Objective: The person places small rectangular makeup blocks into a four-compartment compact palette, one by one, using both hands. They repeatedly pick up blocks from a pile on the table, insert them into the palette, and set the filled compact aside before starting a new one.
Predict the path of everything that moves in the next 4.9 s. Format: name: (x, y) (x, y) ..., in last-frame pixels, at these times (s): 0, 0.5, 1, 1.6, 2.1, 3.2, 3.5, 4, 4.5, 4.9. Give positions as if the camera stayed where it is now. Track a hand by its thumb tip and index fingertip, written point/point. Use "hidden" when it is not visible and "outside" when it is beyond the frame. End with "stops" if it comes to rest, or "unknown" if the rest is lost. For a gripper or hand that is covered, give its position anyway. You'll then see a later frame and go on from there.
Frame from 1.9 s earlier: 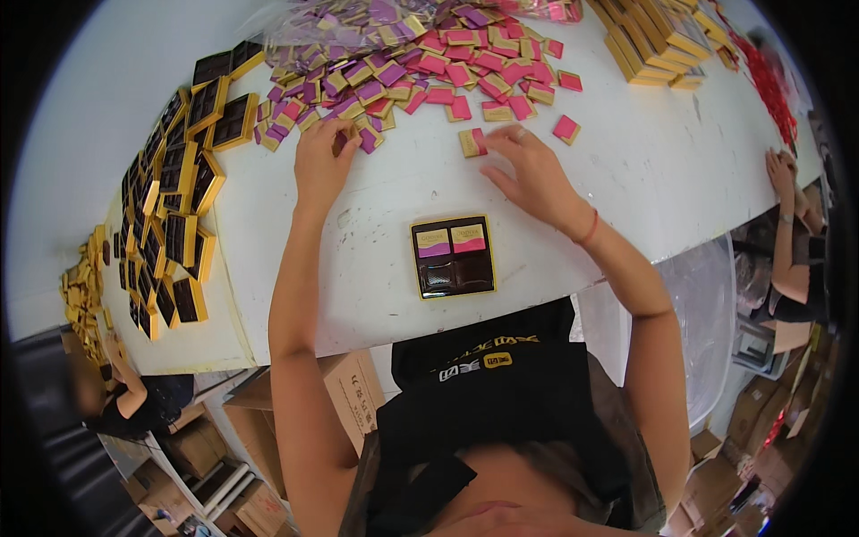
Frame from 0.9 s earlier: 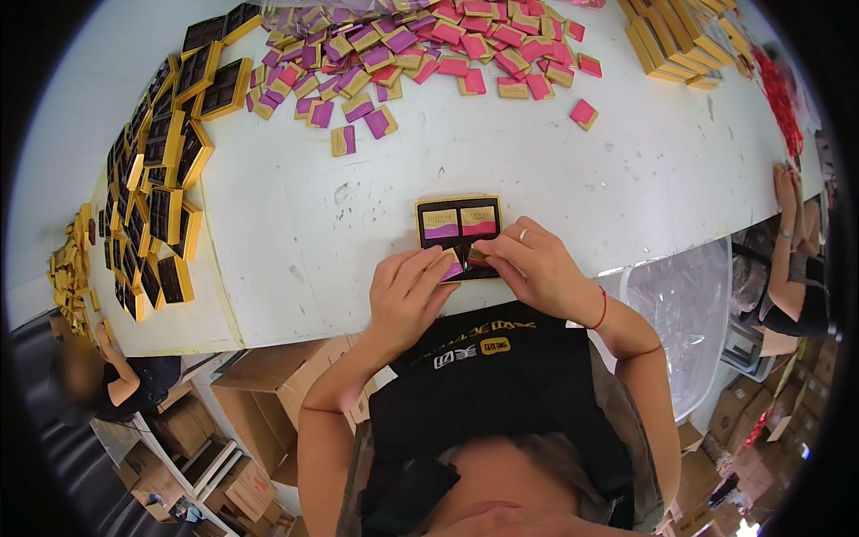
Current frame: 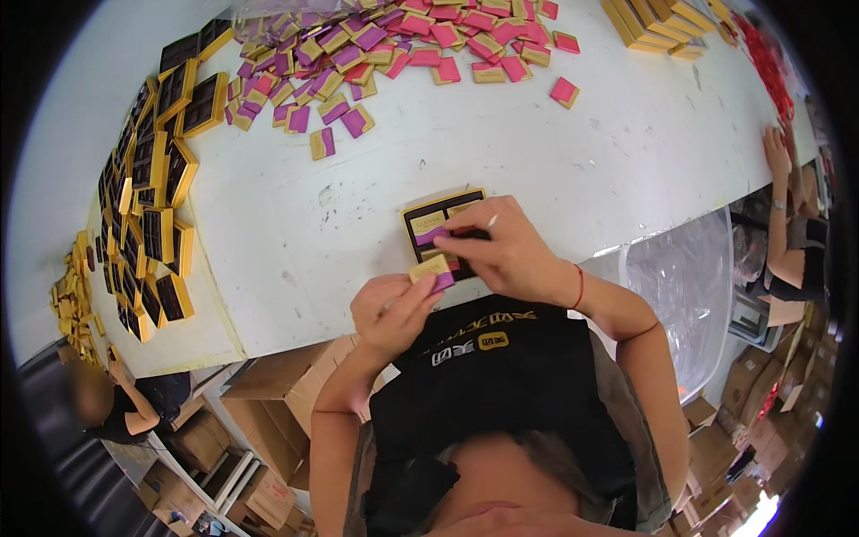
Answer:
gold four-compartment tray: (448, 236) (452, 237) (449, 237) (451, 239) (458, 237) (455, 239) (463, 244) (702, 117) (694, 78) (693, 75)
gold four-compartment tray: (173, 297) (173, 297) (173, 297) (173, 297) (173, 297) (173, 297) (173, 297) (173, 297) (189, 292) (380, 232)
purple and gold block: (432, 274) (478, 260) (472, 254) (474, 254) (480, 250) (484, 252) (487, 255) hidden hidden hidden
pink and gold block: (450, 242) (432, 248) (447, 267) (440, 261) (445, 260) (448, 261) (451, 264) hidden hidden hidden
clear plastic lid: hidden hidden hidden hidden hidden (451, 239) (462, 242) (703, 115) (698, 78) (696, 75)
left hand: (436, 288)/(431, 278) (465, 284)/(465, 260) (456, 292)/(446, 244) (449, 298)/(459, 259) (457, 283)/(412, 212) (461, 283)/(420, 212) (457, 298)/(449, 237) (199, 282)/(165, 300) (222, 292)/(197, 286) (411, 270)/(414, 254)
right hand: (472, 250)/(446, 241) (489, 290)/(473, 245) (495, 276)/(487, 267) (493, 278)/(487, 258) outside (488, 275)/(444, 222) (486, 279)/(452, 225) (689, 130)/(710, 117) (647, 77)/(673, 53) (564, 99)/(563, 68)

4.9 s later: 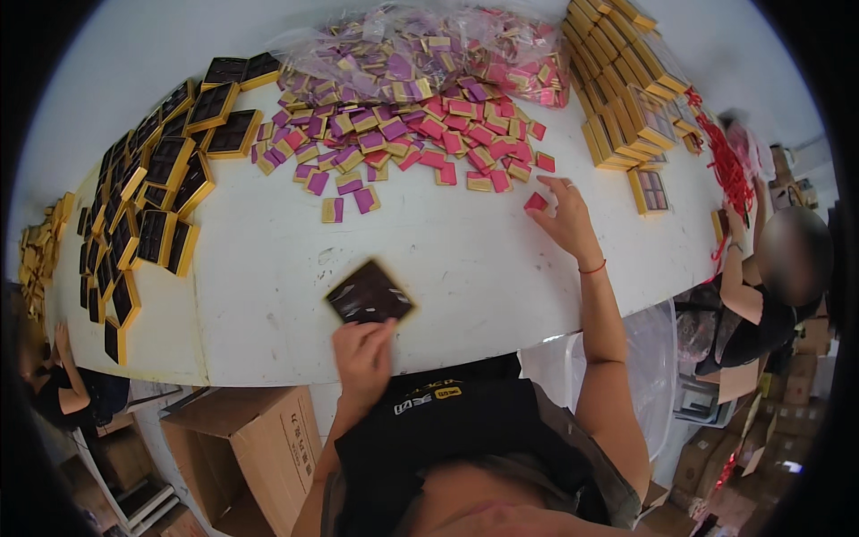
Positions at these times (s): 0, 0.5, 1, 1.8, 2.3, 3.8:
gold four-compartment tray: (370, 297) (419, 286) (419, 286) (419, 286) (427, 301) (427, 306)
pink and gold block: (536, 204) (486, 218) (442, 265) (435, 287) stops
purple and gold block: (366, 199) (380, 225) (394, 252) (396, 268) (405, 293) (406, 297)
purple and gold block: (333, 209) (333, 209) (333, 209) (333, 209) (333, 209) (395, 281)
left hand: (385, 336)/(391, 322) (370, 206)/(369, 183) (386, 252)/(389, 241) (383, 265)/(388, 252) (406, 300)/(412, 267) (389, 278)/(386, 266)
right hand: (535, 210)/(540, 184) (498, 215)/(488, 193) (449, 266)/(439, 254) (450, 288)/(439, 274) (439, 336)/(436, 271) (445, 265)/(439, 251)

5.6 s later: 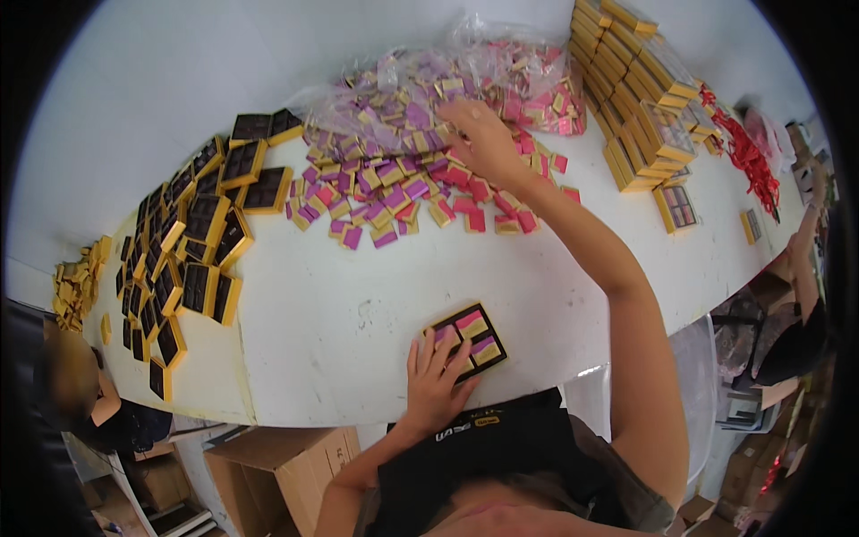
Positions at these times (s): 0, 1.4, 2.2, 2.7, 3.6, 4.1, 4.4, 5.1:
gold four-compartment tray: (466, 344) (470, 362) (682, 196) (676, 207) stops
gold four-compartment tray: (199, 289) (199, 289) (199, 289) (217, 285) (449, 334) stops
purple and gold block: (485, 350) (486, 373) hidden hidden hidden hidden hidden hidden
clear plastic lid: hidden (470, 361) (685, 195) (679, 206) stops
purple and gold block: hidden hidden hidden hidden hidden (385, 209) (409, 263) (430, 325)
pink and gold block: hidden hidden hidden hidden (525, 220) (521, 228) (498, 257) (483, 304)
left hand: (476, 383)/(467, 343) (460, 396)/(441, 336) (426, 359)/(413, 326) (247, 298)/(214, 294) (457, 210)/(454, 191) (379, 196)/(383, 195) (400, 254)/(406, 241) (426, 330)/(431, 307)
right hand: (448, 136)/(439, 112) (490, 392)/(464, 349) (695, 174)/(700, 162) (695, 212)/(691, 205) (525, 235)/(529, 210) (524, 231)/(523, 221) (506, 257)/(495, 244) (488, 310)/(474, 303)

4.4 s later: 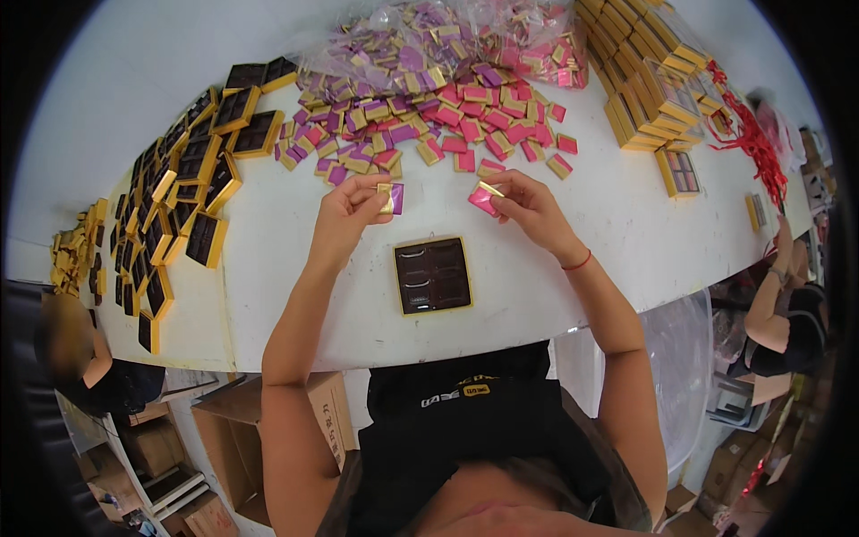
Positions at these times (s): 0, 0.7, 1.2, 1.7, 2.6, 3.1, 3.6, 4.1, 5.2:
purple and gold block: (389, 199) (409, 265) (412, 266) (410, 266) (414, 266) (411, 263) (411, 263) (411, 263) (415, 278)
pink and gold block: (486, 199) (467, 245) (449, 254) (455, 248) (444, 261) (443, 259) (443, 259) (443, 259) (444, 271)
purple and gold block: hidden hidden hidden hidden hidden (347, 160) (406, 291) (409, 283) hidden
pink and gold block: (491, 169) (491, 169) (491, 169) (491, 169) (491, 169) (486, 169) (449, 289) (462, 267) (445, 299)
left hand: (382, 191)/(389, 179) (407, 273)/(412, 247) (416, 293)/(414, 257) (417, 287)/(413, 255) (416, 285)/(411, 256) (352, 168)/(349, 152) (395, 295)/(402, 276) (400, 289)/(390, 292) (438, 327)/(445, 296)
right hand: (494, 199)/(482, 185) (473, 253)/(458, 244) (470, 270)/(450, 257) (464, 255)/(451, 250) (455, 296)/(436, 258) (486, 172)/(497, 161) (456, 290)/(452, 277) (463, 281)/(458, 259) (485, 338)/(495, 306)

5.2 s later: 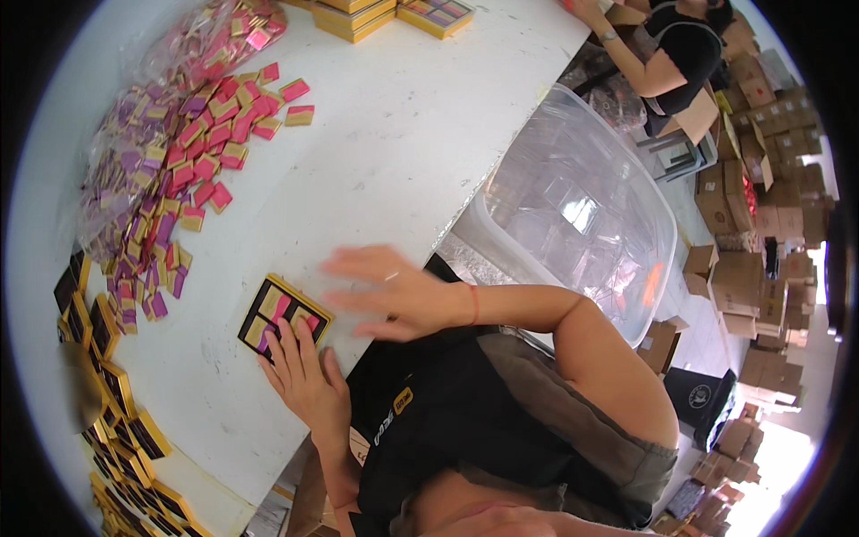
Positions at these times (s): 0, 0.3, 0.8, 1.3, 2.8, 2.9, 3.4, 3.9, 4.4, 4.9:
purple and gold block: (260, 334) (259, 337) (263, 331) (274, 330) (274, 325) (268, 321) (267, 317) (266, 328) (266, 324) (255, 324)
purple and gold block: hidden hidden (292, 349) (304, 347) (302, 345) (300, 339) (296, 342) (294, 345) (342, 263) (326, 275)
clear plastic lid: hidden hidden hidden (296, 322) (297, 218) stops
left hand: (325, 348)/(300, 321) (328, 351)/(299, 326) (324, 353)/(228, 332) (338, 341)/(234, 325) (326, 358)/(294, 334) (325, 356)/(293, 332) (317, 352)/(284, 336) (312, 354)/(289, 353) (332, 337)/(296, 325) (289, 332)/(281, 327)
right hand: (357, 328)/(329, 299) (533, 202)/(553, 198) (577, 187)/(582, 179) (335, 350)/(295, 347) (348, 334)/(320, 313) (347, 337)/(316, 315) (335, 343)/(302, 323) (323, 352)/(289, 331) (339, 287)/(329, 280) (324, 329)/(262, 266)

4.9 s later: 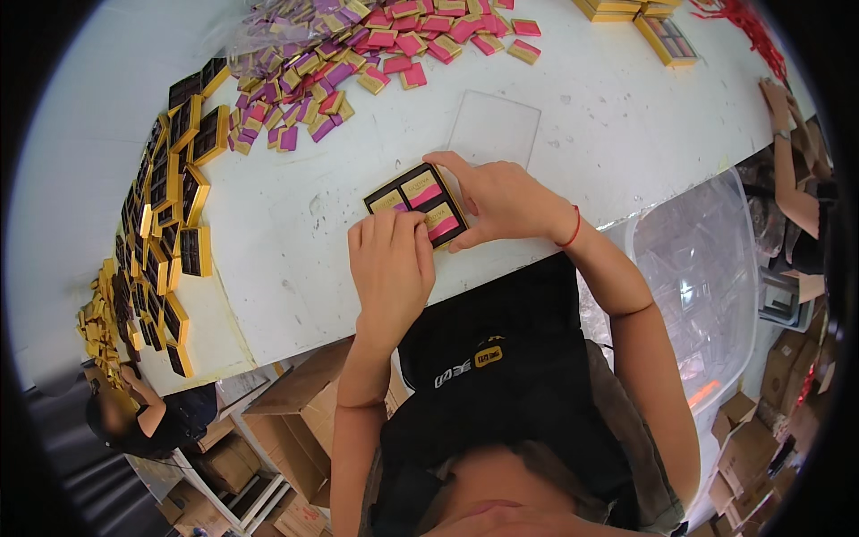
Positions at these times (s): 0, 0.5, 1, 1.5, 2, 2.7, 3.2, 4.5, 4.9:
gold four-compartment tray: (416, 209) (413, 209) (420, 208) (420, 212) (426, 215) (412, 217) (430, 214) (647, 35) (655, 40)
gold four-compartment tray: (196, 251) (196, 251) (196, 251) (196, 251) (196, 251) (196, 251) (196, 251) (276, 230) (409, 197)
purple and gold block: (389, 204) (387, 200) (396, 200) (402, 202) (409, 199) (409, 196) (414, 196) hidden hidden
purple and gold block: (497, 199) (478, 200) (457, 202) (443, 226) (452, 224) (446, 224) (455, 229) hidden hidden
pink and gold block: (439, 222) (435, 224) (412, 233) (415, 237) (417, 235) (413, 232) (420, 235) hidden hidden
clear plastic lid: (494, 133) (494, 133) (494, 133) (494, 133) (494, 133) (417, 205) (433, 212) (649, 33) (658, 39)
left hand: (423, 229)/(419, 220) (430, 231)/(422, 231) (406, 238)/(398, 224) (427, 257)/(406, 226) (435, 259)/(397, 222) (431, 256)/(362, 201) (424, 262)/(396, 212) (301, 261)/(280, 247) (415, 232)/(392, 201)
right hand: (453, 247)/(430, 157) (443, 245)/(436, 166) (451, 208)/(443, 188) (459, 224)/(452, 208) (489, 220)/(463, 136) (443, 245)/(396, 188) (460, 249)/(413, 201) (634, 43)/(646, 23) (520, 55)/(528, 48)

